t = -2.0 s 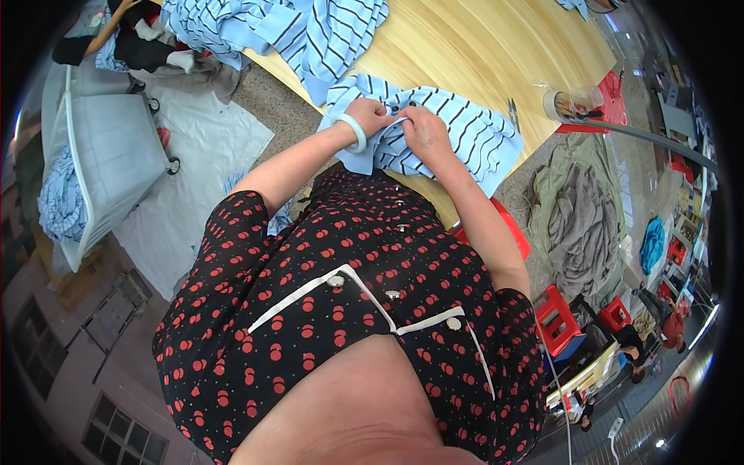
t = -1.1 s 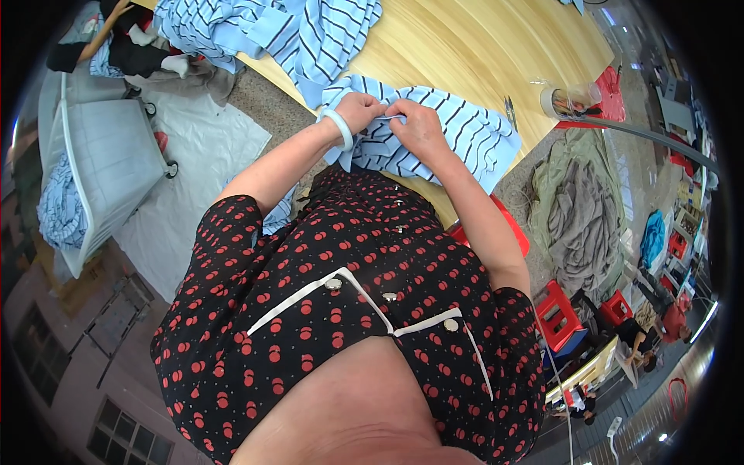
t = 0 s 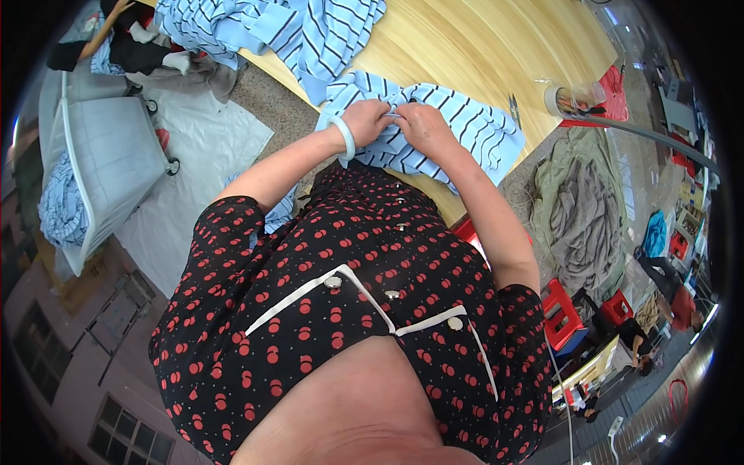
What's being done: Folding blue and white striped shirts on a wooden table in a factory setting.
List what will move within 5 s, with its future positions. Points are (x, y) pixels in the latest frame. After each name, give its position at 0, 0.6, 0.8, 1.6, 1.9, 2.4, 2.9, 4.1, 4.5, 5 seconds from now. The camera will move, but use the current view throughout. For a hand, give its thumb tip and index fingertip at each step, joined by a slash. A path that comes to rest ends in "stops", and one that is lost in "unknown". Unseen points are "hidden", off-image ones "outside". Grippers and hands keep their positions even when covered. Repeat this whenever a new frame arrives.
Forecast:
light blue striped shirt: (448, 126) (444, 127) (444, 127) (446, 128) (449, 125) (446, 132) (449, 132) (449, 136) (451, 131) (426, 136)
left hand: (392, 120)/(383, 117) (379, 114)/(376, 115) (378, 116)/(376, 116) (389, 117)/(375, 113) (388, 117)/(379, 111) (389, 105)/(383, 105) (390, 108)/(387, 113) (389, 112)/(385, 110) (389, 109)/(384, 110) (377, 108)/(375, 106)
right hand: (400, 120)/(403, 122) (396, 119)/(394, 117) (399, 119)/(394, 117) (399, 133)/(400, 130) (395, 127)/(395, 123) (398, 118)/(395, 115) (397, 120)/(398, 114) (403, 117)/(403, 115) (408, 115)/(403, 108) (415, 128)/(415, 123)

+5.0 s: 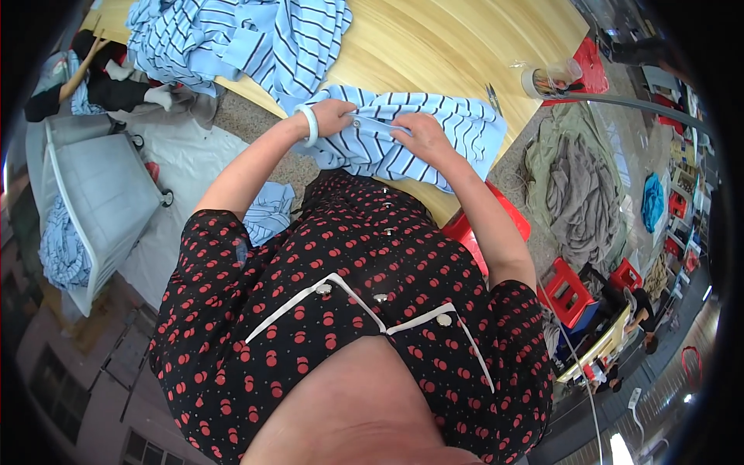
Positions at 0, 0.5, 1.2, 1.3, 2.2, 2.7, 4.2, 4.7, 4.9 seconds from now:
light blue striped shirt: (407, 139) (429, 128) (432, 128) (432, 128) (436, 133) (438, 133) (412, 142) stops
left hand: (355, 119)/(354, 117) (382, 125)/(376, 115) (390, 112)/(387, 113) (391, 112)/(387, 114) (392, 121)/(385, 118) (386, 118)/(381, 116) (398, 126)/(399, 123) (408, 120)/(407, 122) (408, 114)/(407, 116)
right hand: (394, 133)/(395, 128) (391, 135)/(392, 130) (398, 126)/(395, 119) (398, 125)/(395, 119) (403, 119)/(403, 119) (399, 121)/(401, 123) (412, 126)/(411, 122) (422, 123)/(417, 118) (422, 122)/(418, 117)

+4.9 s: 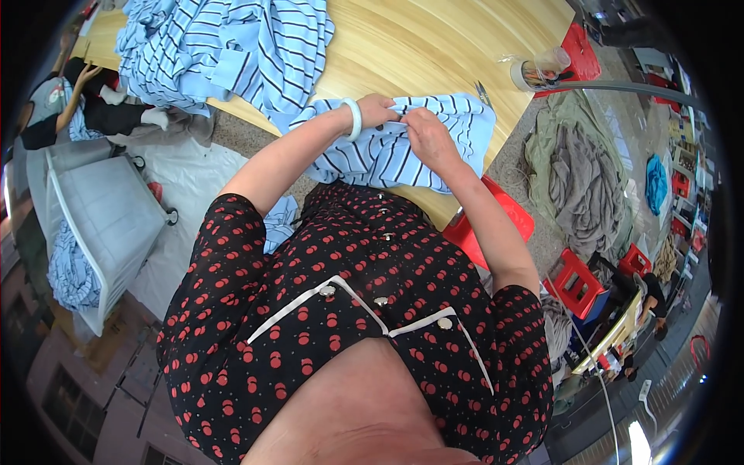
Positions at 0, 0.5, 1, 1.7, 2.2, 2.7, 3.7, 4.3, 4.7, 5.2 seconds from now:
light blue striped shirt: (405, 145) (397, 146) (402, 145) (402, 144) (406, 152) (412, 150) (265, 363) (259, 277) stops
light blue striped shirt: (282, 58) (282, 58) (282, 58) (282, 58) (282, 58) (282, 58) (282, 58) (282, 58) (278, 39) (293, 44)
left hand: (399, 119)/(399, 122) (400, 124)/(390, 125) (401, 127)/(388, 128) (400, 125)/(391, 123) (403, 135)/(398, 133) (407, 140)/(405, 138) (240, 408)/(236, 406) (210, 246)/(214, 243) (243, 76)/(237, 97) (406, 108)/(412, 87)
right hand: (412, 127)/(408, 123) (408, 130)/(405, 124) (405, 127)/(402, 124) (407, 125)/(403, 117) (414, 128)/(407, 124) (422, 129)/(416, 124) (389, 143)/(387, 142) (420, 154)/(420, 154) (426, 161)/(429, 162) (412, 101)/(409, 108)

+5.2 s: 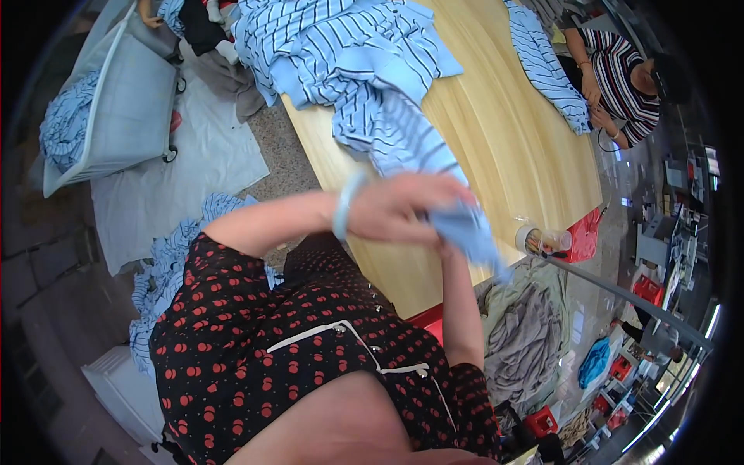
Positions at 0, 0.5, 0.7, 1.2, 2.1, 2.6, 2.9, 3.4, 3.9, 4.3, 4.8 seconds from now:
light blue striped shirt: (389, 116) (392, 124) (387, 133) (388, 164) (418, 187) (493, 226) (478, 256) (461, 270) (392, 232) (392, 222) (409, 222)
left hand: (446, 237)/(459, 226) (371, 130)/(384, 149) (352, 100)/(332, 98) (403, 135)/(401, 123) (437, 151)/(461, 112) unknown
right hand: (433, 214)/(427, 218) (432, 209)/(427, 196) (402, 275)/(397, 262) (421, 177)/(425, 173) (502, 203)/(482, 183) (560, 355)/(577, 338) (577, 369)/(588, 355) (563, 329)/(569, 305) (413, 184)/(414, 181) (420, 174)/(426, 168) (345, 189)/(347, 192)

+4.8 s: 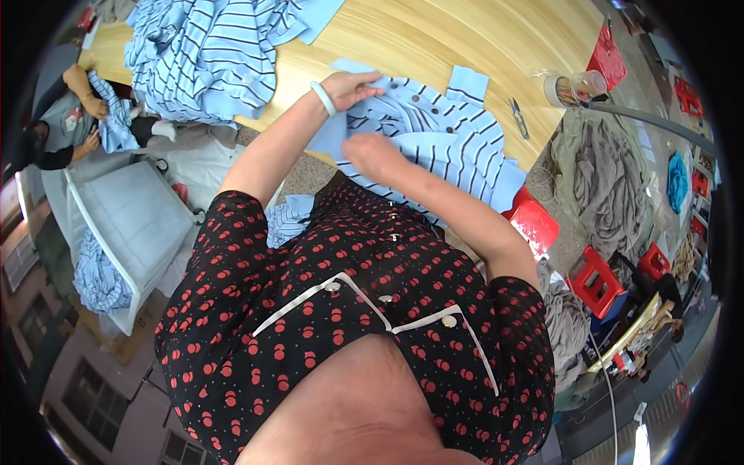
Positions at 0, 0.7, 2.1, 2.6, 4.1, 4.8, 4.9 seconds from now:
light blue striped shirt: (430, 151) (436, 162) (443, 157) (448, 156) (448, 176) (436, 171) (436, 170)
left hand: (376, 74)/(379, 79) (385, 115)/(386, 118) (389, 123)/(378, 127) (389, 125)/(382, 131) (368, 152)/(371, 157) (383, 145)/(376, 137) (382, 142)/(377, 143)
right hand: (352, 155)/(355, 156) (397, 128)/(396, 123) (396, 121)/(394, 115) (401, 126)/(398, 121) (409, 163)/(409, 154) (450, 131)/(444, 124) (458, 117)/(453, 108)

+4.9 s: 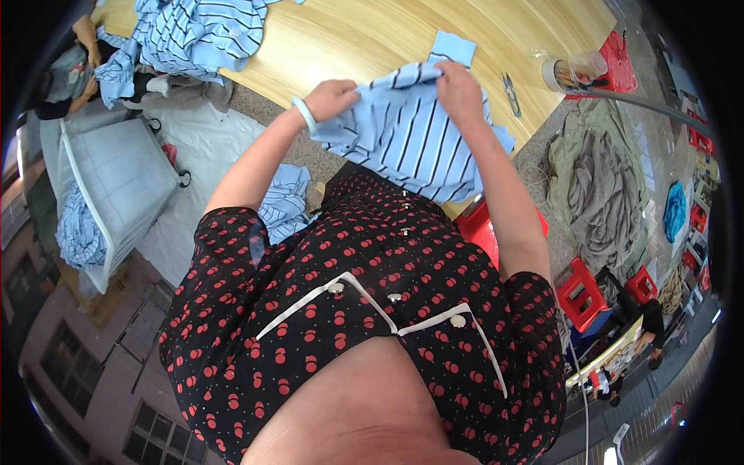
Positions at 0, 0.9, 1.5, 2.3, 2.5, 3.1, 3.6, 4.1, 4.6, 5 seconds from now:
light blue striped shirt: (413, 134) (421, 132) (423, 130) (427, 128) (429, 127) (430, 128) (423, 129) stops
left hand: (358, 100)/(353, 102) (368, 105)/(360, 106) (370, 104)/(363, 109) (371, 100)/(369, 107) (372, 104)/(367, 106) (369, 105)/(364, 106) (365, 109)/(362, 107) (379, 103)/(366, 100) (391, 94)/(383, 93) (391, 90)/(384, 96)
right hand: (441, 82)/(436, 72) (389, 117)/(388, 113) (379, 115)/(377, 112) (382, 107)/(382, 104) (383, 106)/(383, 107) (383, 108)/(380, 105) (380, 113)/(379, 108) (394, 117)/(397, 111) (398, 109)/(398, 108) (401, 101)/(398, 95)

